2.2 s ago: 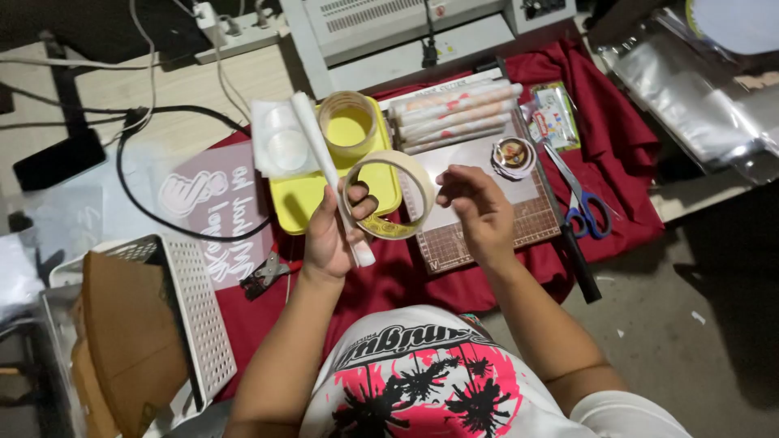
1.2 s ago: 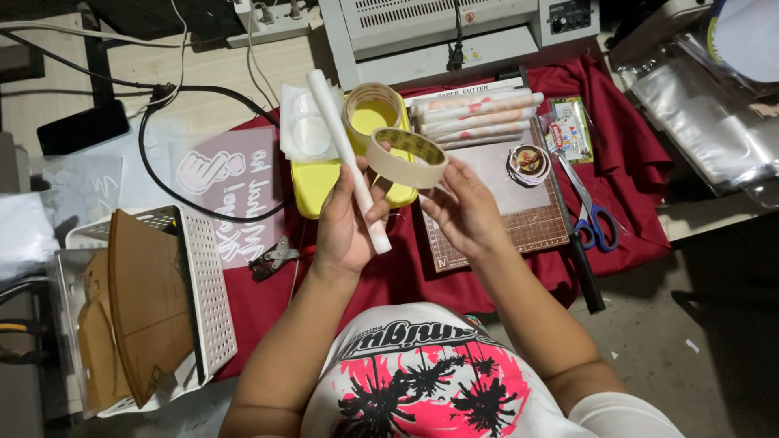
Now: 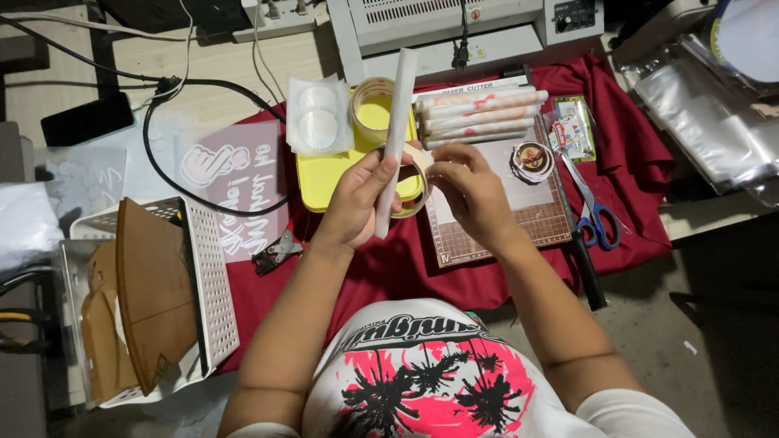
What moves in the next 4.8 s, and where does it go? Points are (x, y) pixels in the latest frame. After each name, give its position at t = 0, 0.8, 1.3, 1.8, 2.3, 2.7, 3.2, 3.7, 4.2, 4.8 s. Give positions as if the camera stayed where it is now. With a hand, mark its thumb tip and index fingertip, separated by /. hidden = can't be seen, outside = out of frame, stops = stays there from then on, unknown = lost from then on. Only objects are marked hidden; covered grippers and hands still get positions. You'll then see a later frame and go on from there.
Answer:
rolled white translucent sheet: (394, 144) (386, 149) (386, 149) (400, 147) (438, 146) (448, 160) (451, 169) (446, 163) (459, 173) (460, 181)
beige masking tape roll: (404, 180) (412, 185) (412, 184) (441, 203) (438, 211) (470, 229) (466, 223) (482, 222) (485, 223) (475, 221)
left hand: (388, 160)/(410, 160) (382, 154)/(399, 159) (380, 152)/(399, 156) (399, 173)/(399, 141) (440, 183)/(454, 165) (457, 204)/(460, 175) (453, 199)/(454, 197) (452, 193)/(455, 186) (468, 202)/(472, 192) (476, 219)/(471, 196)
right hand: (434, 177)/(433, 166) (435, 193)/(438, 173) (437, 186)/(436, 178) (461, 179)/(466, 168) (457, 199)/(457, 181) (462, 194)/(471, 173) (482, 183)/(489, 175) (504, 205)/(507, 192) (508, 218)/(510, 208) (485, 203)/(487, 198)

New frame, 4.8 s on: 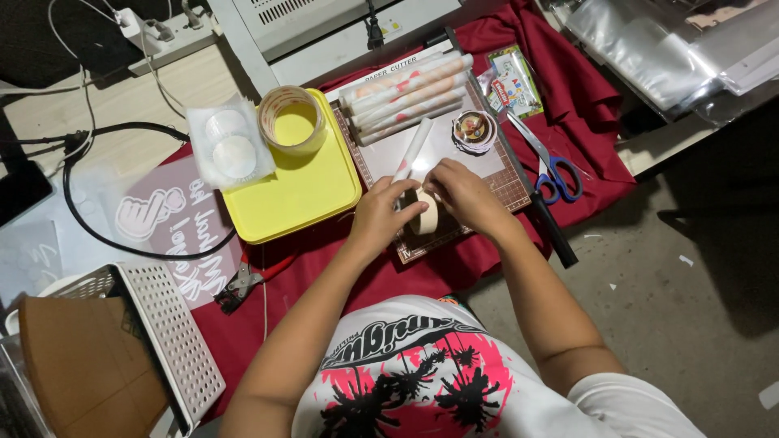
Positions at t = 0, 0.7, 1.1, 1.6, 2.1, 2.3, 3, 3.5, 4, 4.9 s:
rolled white translucent sheet: (400, 174) (414, 162) (421, 168) (415, 176) (415, 175) (413, 172) (407, 168) (415, 169) (414, 170) (445, 193)
beige masking tape roll: (422, 212) (422, 200) (428, 205) (430, 203) (428, 204) (426, 201) (418, 200) (427, 205) (427, 204) (416, 190)
blue-handled scissors: (547, 157) (547, 157) (547, 157) (538, 151) (554, 162) (561, 182) (525, 193) (520, 195) (519, 195) (550, 153)
left hand: (426, 208)/(416, 186) (419, 194)/(422, 172) (432, 200)/(433, 183) (431, 194)/(434, 179) (428, 195)/(433, 181) (428, 193)/(434, 179) (422, 194)/(427, 176) (431, 197)/(436, 179) (431, 197)/(437, 178) (435, 212)/(449, 198)
right hand: (431, 189)/(432, 183) (440, 188)/(434, 179) (435, 188)/(439, 167) (542, 163)/(547, 152) (558, 187)/(571, 172) (567, 219)/(572, 197) (559, 241)/(555, 195) (554, 234)/(540, 190) (560, 234)/(541, 192) (540, 183)/(564, 166)

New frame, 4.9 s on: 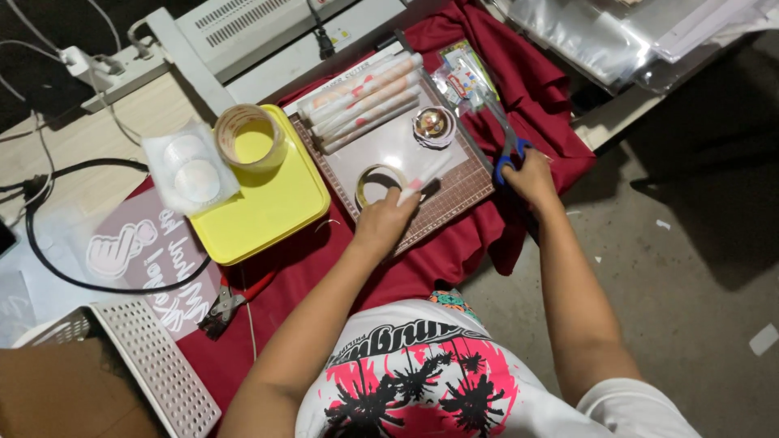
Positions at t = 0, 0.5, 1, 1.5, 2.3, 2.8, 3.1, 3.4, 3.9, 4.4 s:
rolled white translucent sheet: (411, 189) (399, 179) (382, 177) (360, 172) (343, 163) (343, 165) (344, 164) (344, 165) (354, 166) (366, 185)
blue-handled scissors: (510, 136) (499, 147) (496, 148) (490, 153) stops
left hand: (404, 209)/(416, 194) (410, 200)/(414, 179) (396, 196)/(397, 176) (379, 191)/(378, 171) (349, 189)/(322, 145) (351, 190)/(323, 147) (349, 192)/(321, 152) (344, 194)/(324, 156) (352, 195)/(336, 155) (354, 205)/(327, 149)
right hand: (505, 166)/(526, 147) (503, 166)/(500, 164) (509, 159)/(513, 169) (388, 171)/(388, 169) (364, 171)/(365, 170) (349, 174)/(354, 169) (351, 174)/(354, 175) (349, 177)/(359, 176) (353, 173)/(359, 166) (371, 188)/(355, 184)

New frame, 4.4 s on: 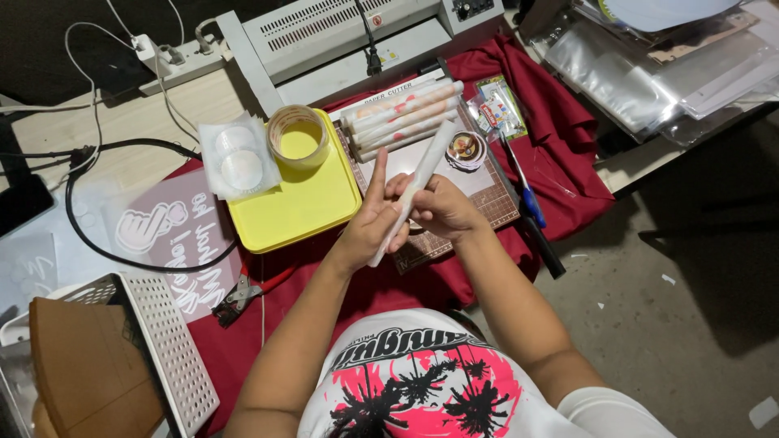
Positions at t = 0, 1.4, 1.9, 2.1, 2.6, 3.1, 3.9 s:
rolled white translucent sheet: (413, 191) (407, 87) (403, 112) (403, 114) hidden hidden hidden
left hand: (399, 208)/(380, 152) (377, 194)/(373, 171) (383, 196)/(382, 179) (384, 196)/(381, 179) stops
right hand: (418, 194)/(401, 188) (416, 99)/(416, 81) (404, 117)/(392, 103) (401, 119)/(392, 100) (393, 159)/(393, 116) (423, 152)/(414, 136) (406, 156)/(412, 121)

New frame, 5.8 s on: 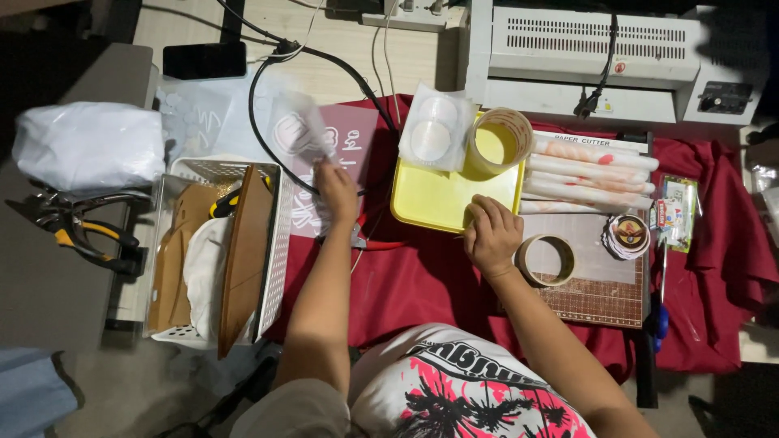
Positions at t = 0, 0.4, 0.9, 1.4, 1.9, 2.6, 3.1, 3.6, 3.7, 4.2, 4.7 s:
translucent sheet with white finger-heart print: (304, 144) (260, 129) (369, 99) (483, 153) (478, 169) (476, 161) stops
left hand: (341, 166)/(338, 163) (296, 157)/(297, 161) (418, 160)/(409, 163) (529, 241)/(525, 211) (456, 252)/(465, 241) (463, 228)/(465, 220) (465, 238)/(469, 223) (460, 233)/(466, 222) (460, 231)/(467, 220) (463, 226)/(469, 214) (463, 228)/(475, 218)
right hand: (472, 220)/(473, 204) (471, 218)/(472, 204) (450, 232)/(475, 196) (506, 211)/(506, 194) (535, 196)/(555, 180) (506, 241)/(504, 228) (499, 245)/(501, 229) (501, 243)/(496, 226) (500, 242)/(495, 227) (494, 233)/(491, 221) (498, 233)/(494, 223)

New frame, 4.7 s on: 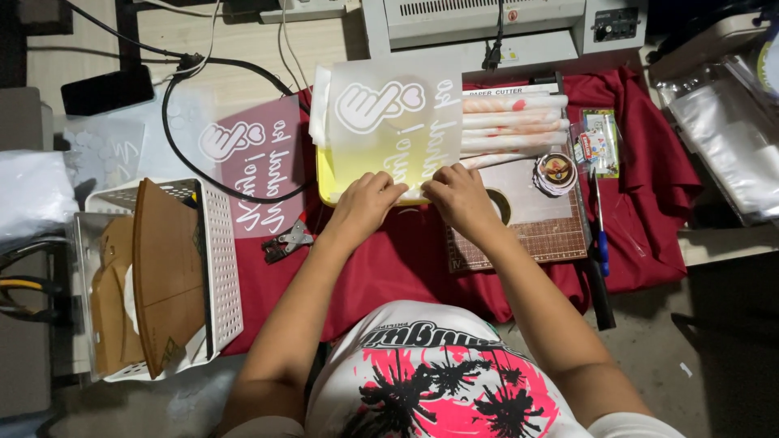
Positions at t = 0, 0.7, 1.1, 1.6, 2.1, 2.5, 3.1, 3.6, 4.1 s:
left hand: (395, 199)/(405, 188) (389, 201)/(393, 190) (388, 201)/(391, 187) (386, 197)/(390, 189) (384, 205)/(390, 191) (386, 200)/(385, 190) (379, 195)/(380, 187) (382, 191)/(380, 179) (379, 190)/(381, 178)
right hand: (430, 198)/(424, 189) (428, 203)/(421, 184) (426, 200)/(422, 186) (425, 204)/(422, 188) (427, 199)/(422, 188) (427, 201)/(420, 182) (424, 201)/(420, 186) (422, 183)/(421, 175) (435, 192)/(430, 178)

